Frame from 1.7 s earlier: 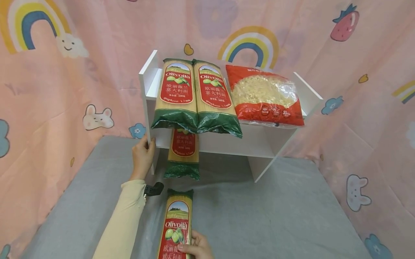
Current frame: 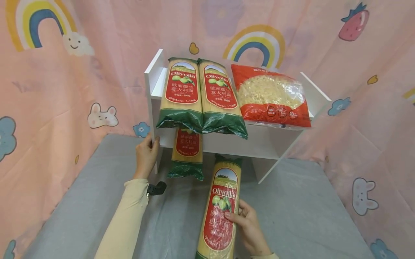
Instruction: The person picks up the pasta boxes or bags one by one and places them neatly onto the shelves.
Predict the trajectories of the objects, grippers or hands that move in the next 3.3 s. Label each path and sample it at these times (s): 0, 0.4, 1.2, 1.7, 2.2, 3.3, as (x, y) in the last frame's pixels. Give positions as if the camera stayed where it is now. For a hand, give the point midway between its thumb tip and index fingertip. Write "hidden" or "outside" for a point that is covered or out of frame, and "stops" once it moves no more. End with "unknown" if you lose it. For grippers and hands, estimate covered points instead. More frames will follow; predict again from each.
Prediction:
Olivoila spaghetti bag with green ends: (221, 210) (225, 209) (231, 204) (227, 180) (223, 157) hidden
right hand: (231, 205) (234, 203) (241, 199) (238, 171) (236, 151) unknown

